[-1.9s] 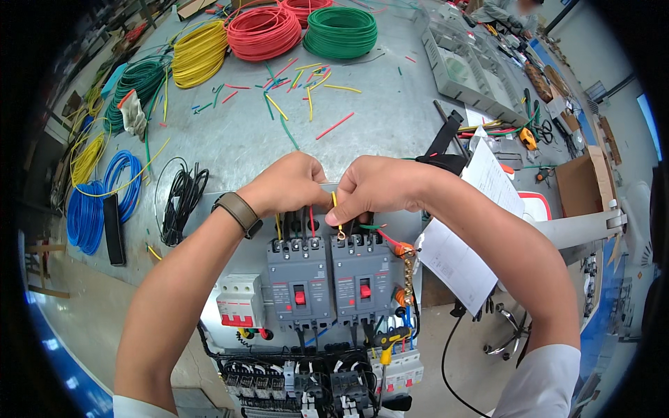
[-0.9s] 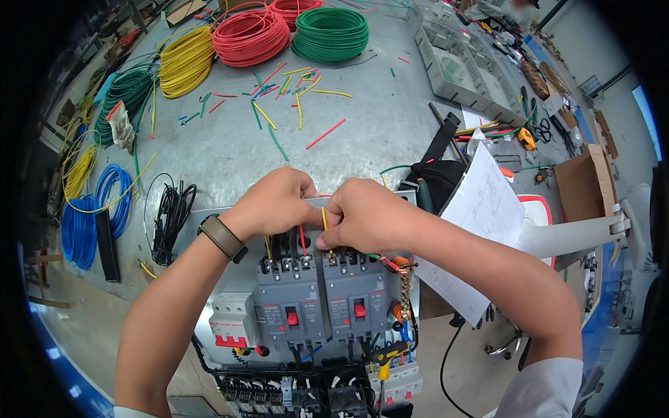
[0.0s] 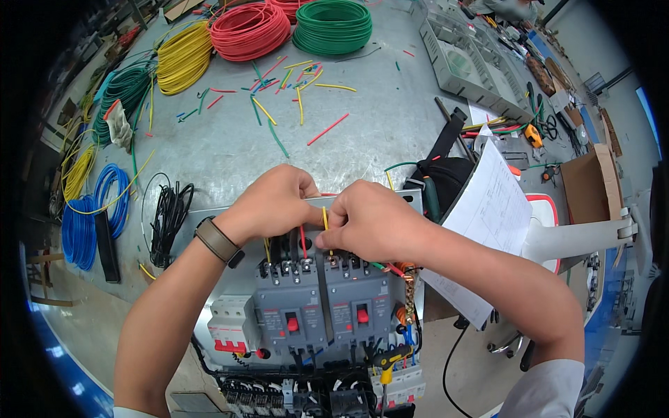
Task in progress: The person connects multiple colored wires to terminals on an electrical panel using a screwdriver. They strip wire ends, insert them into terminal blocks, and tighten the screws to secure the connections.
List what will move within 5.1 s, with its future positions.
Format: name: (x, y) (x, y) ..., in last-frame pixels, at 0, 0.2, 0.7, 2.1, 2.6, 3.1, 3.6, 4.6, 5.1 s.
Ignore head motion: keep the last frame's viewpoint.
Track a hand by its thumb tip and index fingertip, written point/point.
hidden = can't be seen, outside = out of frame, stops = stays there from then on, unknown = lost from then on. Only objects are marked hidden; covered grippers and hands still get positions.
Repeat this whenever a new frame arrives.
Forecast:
yellow and black T-handle screwdriver: (387, 375) (387, 375) (387, 375) (399, 370) outside (511, 395) outside (439, 410) (426, 376)
small silver terminal screw: hidden hidden hidden (280, 364) (314, 373) (343, 399) (337, 393) (332, 371) (321, 343)
left hand: (321, 220)/(303, 213) (319, 221)/(303, 214) (326, 220)/(308, 207) (294, 377)/(281, 363) (319, 384)/(320, 374) (347, 413)/(353, 399) (343, 409)/(350, 392) (337, 387)/(341, 372) (329, 358)/(332, 344)
right hand: (324, 245)/(346, 245) (324, 248)/(344, 245) (334, 202)/(349, 196) (419, 355)/(407, 340) (480, 412)/(521, 376) (536, 337)/(568, 322) (530, 368)/(573, 345) (462, 353)/(486, 339) (419, 382)/(504, 253)

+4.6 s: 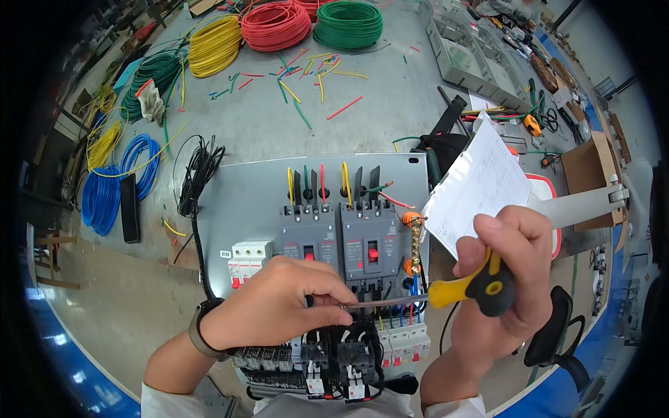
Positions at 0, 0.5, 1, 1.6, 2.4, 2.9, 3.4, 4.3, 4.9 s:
yellow and black T-handle screwdriver: (445, 293) (426, 231) (408, 118) (347, 105) (324, 136) (371, 205) (382, 230) (374, 215) (372, 231)
small silver terminal screw: (343, 306) (335, 275) (342, 194) hidden hidden (349, 202) (349, 202) (349, 202) hidden
left hand: (347, 323)/(351, 307) (341, 291)/(345, 275) (351, 205)/(347, 189) (340, 191)/(352, 187) (335, 222)/(339, 214) (349, 186)/(330, 179) (349, 189)/(337, 190) (354, 184)/(340, 188) (356, 181)/(339, 183)
right hand: (460, 253)/(475, 219) (423, 261)/(478, 158) (410, 125)/(481, 59) (354, 133)/(364, 60) (317, 178)/(302, 135) (347, 261)/(334, 210) (358, 266)/(353, 236) (417, 271)/(411, 221) (390, 243)/(363, 216)

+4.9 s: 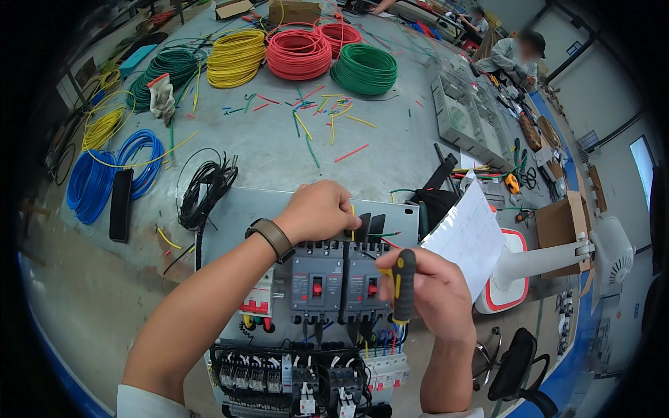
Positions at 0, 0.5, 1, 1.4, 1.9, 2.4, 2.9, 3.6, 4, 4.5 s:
yellow and black T-handle screwdriver: (391, 275) (387, 261) (383, 257) (371, 256) (360, 245) (352, 245) (343, 245) (349, 257) (356, 240) hidden
left hand: (356, 224)/(340, 223) (353, 225)/(336, 225) (355, 221)/(341, 220) (381, 251)/(381, 216) (367, 214)/(375, 224) (412, 300)/(396, 296) (334, 233)/(346, 212) (379, 314)/(364, 313) (365, 242)/(343, 241) (418, 289)/(437, 264)
right hand: (398, 285)/(376, 260) (368, 267)/(363, 246) (360, 251)/(367, 245) (360, 255)/(366, 248) (349, 252)/(355, 242) (343, 251)/(355, 247) (336, 251)/(345, 239) (348, 252)/(352, 245) (346, 249)/(357, 246) (348, 252)/(351, 239)

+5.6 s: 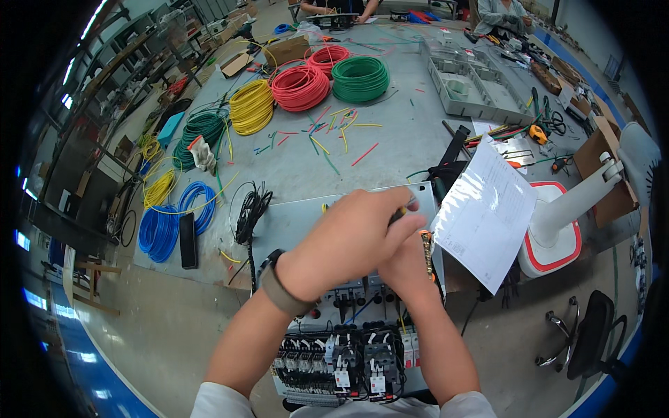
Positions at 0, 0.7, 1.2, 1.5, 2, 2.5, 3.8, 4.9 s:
yellow and black T-handle screwdriver: (395, 216) (362, 216) (359, 223) (358, 226) (394, 219) (353, 224) (356, 226) (372, 220)
left hand: (414, 226)/(407, 215) (350, 217)/(341, 215) (400, 268)/(401, 244) (361, 265)/(338, 223) (411, 222)/(411, 218) (345, 251)/(328, 212) (354, 271)/(341, 214) (364, 172)/(395, 195)

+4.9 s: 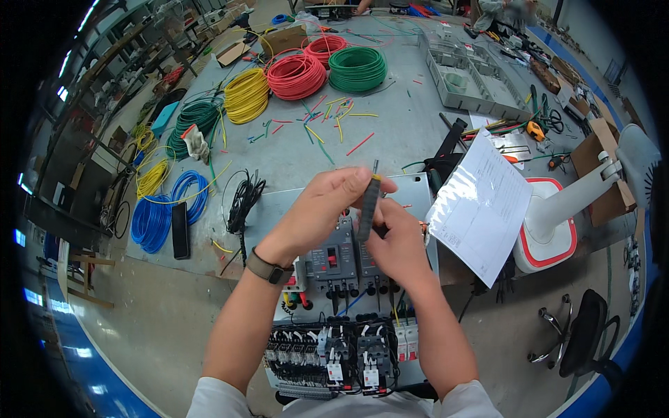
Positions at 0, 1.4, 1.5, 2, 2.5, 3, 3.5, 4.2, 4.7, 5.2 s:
yellow and black T-handle screwdriver: (367, 210) (365, 216) (367, 217) (369, 204) (356, 206) (378, 224) (371, 223) (379, 207) (364, 200) hidden
left hand: (360, 160)/(390, 184) (369, 215)/(355, 212) (369, 214)/(356, 211) (371, 213)/(359, 207) (369, 212)/(359, 209) (372, 213)/(363, 207) (372, 207)/(359, 207) (371, 212)/(358, 211) (370, 212)/(359, 210) (373, 204)/(362, 202)
right hand: (359, 223)/(363, 212) (362, 233)/(389, 211) (361, 233)/(390, 216) (383, 214)/(394, 199) (393, 211)/(394, 207) (370, 216)/(390, 215) (364, 201)/(376, 208) (370, 211)/(380, 196) (402, 208)/(410, 207) (395, 212)/(393, 211)

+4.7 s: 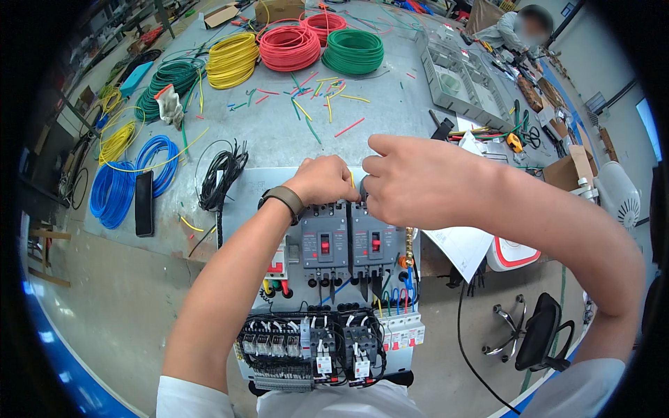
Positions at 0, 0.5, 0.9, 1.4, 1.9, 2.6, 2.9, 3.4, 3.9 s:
yellow and black T-handle screwdriver: (364, 187) hidden hidden hidden hidden hidden (378, 210) (449, 144) (442, 204)
left hand: (355, 199)/(342, 195) (360, 191)/(346, 187) (358, 194)/(340, 193) (352, 193)/(343, 191) (350, 193)/(345, 193) (355, 190)/(345, 189) (351, 189)/(347, 189) (352, 183)/(346, 193) (349, 183)/(345, 192)
right hand: (402, 200)/(411, 200) (397, 203)/(394, 202) (397, 206)/(401, 203) (378, 215)/(384, 205) (373, 209)/(381, 205) (370, 201)/(375, 200) (366, 195)/(373, 191) (458, 125)/(438, 128) (436, 205)/(441, 190)

